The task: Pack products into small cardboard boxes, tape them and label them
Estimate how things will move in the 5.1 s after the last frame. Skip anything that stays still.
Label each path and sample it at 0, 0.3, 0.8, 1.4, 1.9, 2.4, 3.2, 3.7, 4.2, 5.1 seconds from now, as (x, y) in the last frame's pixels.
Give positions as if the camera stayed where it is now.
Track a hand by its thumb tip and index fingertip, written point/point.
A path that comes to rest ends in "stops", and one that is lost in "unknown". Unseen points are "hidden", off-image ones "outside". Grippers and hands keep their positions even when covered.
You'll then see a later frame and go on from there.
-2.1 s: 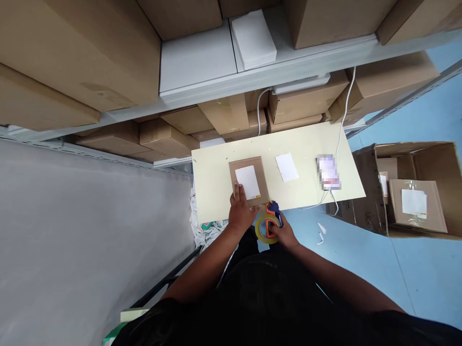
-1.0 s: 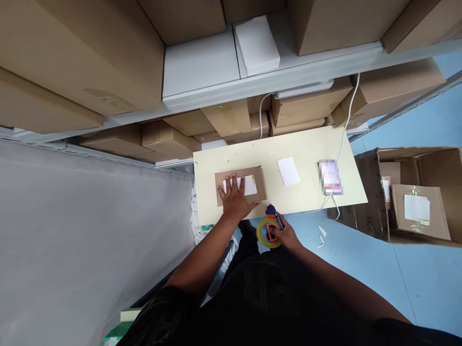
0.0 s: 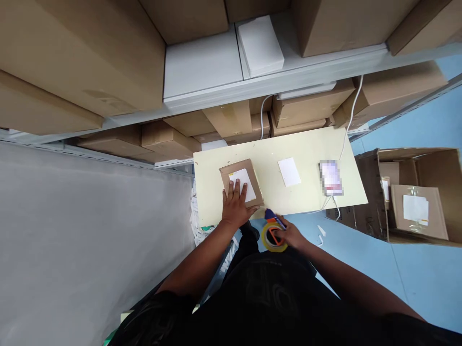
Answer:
small brown cardboard box: (242, 185) (233, 187) (232, 180) (235, 187) (237, 185) (236, 185) (238, 193) (236, 199) (231, 202) (246, 195)
blue tape dispenser with yellow roll: (274, 233) (267, 203) (284, 216) (262, 198) (289, 237) (290, 219) (294, 179) (202, 74) (196, 67) (195, 62)
left hand: (258, 207)/(246, 184) (241, 212)/(241, 188) (246, 196)/(232, 172) (247, 216)/(243, 188) (250, 209)/(242, 185) (254, 212)/(242, 185) (246, 226)/(245, 199) (222, 228)/(223, 212) (206, 227)/(210, 217) (219, 209)/(221, 203)
right hand: (273, 230)/(273, 214) (265, 202)/(264, 193) (282, 215)/(283, 201) (261, 199)/(260, 189) (286, 235)/(279, 215) unknown

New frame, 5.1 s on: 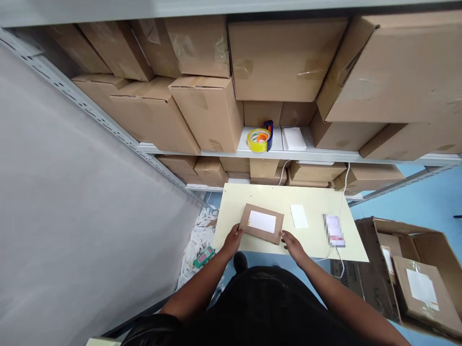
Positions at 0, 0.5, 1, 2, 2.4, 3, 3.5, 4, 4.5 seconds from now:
small brown cardboard box: (262, 224) (265, 222) (262, 215) (267, 209) stops
white shipping label: (299, 216) (299, 216) (299, 216) (298, 215) (296, 220) (301, 222) (299, 229) (293, 236) (297, 238)
left hand: (242, 227)/(243, 224) (244, 231)/(247, 229) (244, 219)/(245, 212) (301, 209)/(302, 205) (300, 207)/(300, 205) (302, 208)/(303, 210) (309, 232)/(308, 236) (297, 244)/(298, 245) (297, 240)/(293, 227)
right hand: (282, 232)/(279, 232) (290, 227)/(282, 231) (286, 215)/(280, 216) (315, 240)/(312, 242) (313, 238)/(310, 240) (315, 237)/(311, 239) (319, 236)/(311, 220) (318, 237)/(309, 224) (315, 230)/(307, 220)

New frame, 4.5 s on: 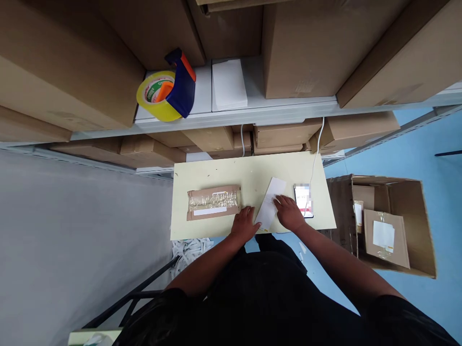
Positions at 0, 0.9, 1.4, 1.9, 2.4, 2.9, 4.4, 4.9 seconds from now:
white shipping label: (266, 214) (268, 216) (263, 206) (263, 197) (263, 197) (261, 191) (129, 285) (145, 285)
white shipping label: (276, 188) (278, 186) (280, 188) (286, 196) (286, 196) (287, 195) (255, 221) (255, 221)
left hand: (259, 224)/(255, 209) (266, 209)/(263, 212) (258, 209)/(257, 209) (254, 193)/(254, 193) (255, 202)/(253, 201) (251, 198)/(249, 200) (113, 274)/(123, 272) (129, 276)/(138, 274)
right hand: (279, 210)/(272, 200) (272, 201)/(266, 191) (274, 204)/(265, 196) (271, 203)/(267, 191) (270, 202)/(267, 189) (271, 203)/(267, 190) (170, 255)/(185, 247) (183, 253)/(198, 249)

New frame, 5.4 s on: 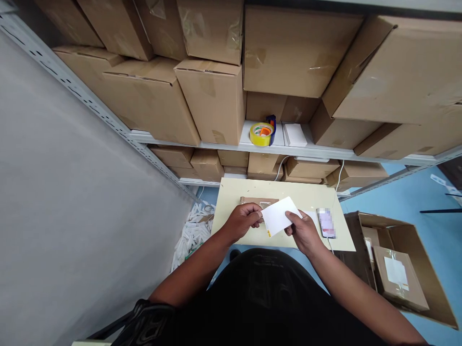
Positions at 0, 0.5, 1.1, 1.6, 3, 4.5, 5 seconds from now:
small brown cardboard box: (258, 203) (258, 203) (258, 203) (258, 203) (258, 203) (292, 198) (377, 223)
white shipping label: (281, 216) (263, 208) (258, 216) (273, 209) (269, 215) (285, 196) (364, 218)
label backing paper: hidden hidden (228, 222) (167, 235) hidden hidden hidden
left hand: (263, 215)/(262, 217) (260, 214)/(260, 218) (214, 225)/(214, 229) (173, 244)/(173, 244) (256, 217)/(255, 223) unknown
right hand: (286, 211)/(285, 215) (263, 217)/(263, 218) (262, 202)/(262, 210) (270, 201)/(269, 207) (283, 216)/(283, 222) (339, 210)/(327, 208) outside

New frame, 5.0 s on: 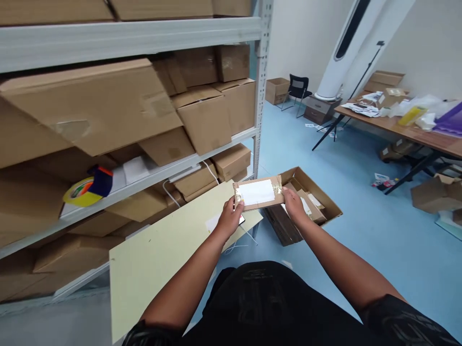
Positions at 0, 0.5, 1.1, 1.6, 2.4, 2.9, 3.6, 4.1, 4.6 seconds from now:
small brown cardboard box: (258, 193) (295, 176) (287, 182) (287, 182) hidden hidden hidden hidden hidden
white shipping label: (257, 192) (293, 176) (288, 180) (288, 180) hidden hidden hidden hidden hidden
left hand: (240, 201)/(239, 196) (282, 168)/(282, 167) (286, 160)/(282, 162) (258, 182)/(259, 187) outside outside unknown
right hand: (284, 188)/(278, 190) (322, 166)/(315, 170) unknown

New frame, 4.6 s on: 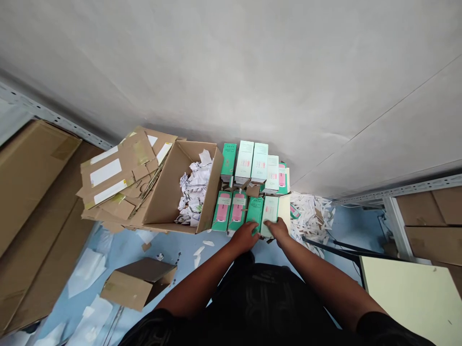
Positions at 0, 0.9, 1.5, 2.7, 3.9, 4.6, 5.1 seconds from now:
green and white product box: (269, 215) (342, 249) outside outside outside outside outside
left hand: (259, 234)/(260, 226) (325, 273)/(321, 241) unknown
right hand: (265, 222)/(269, 219) (327, 255)/(332, 239) outside outside outside outside outside

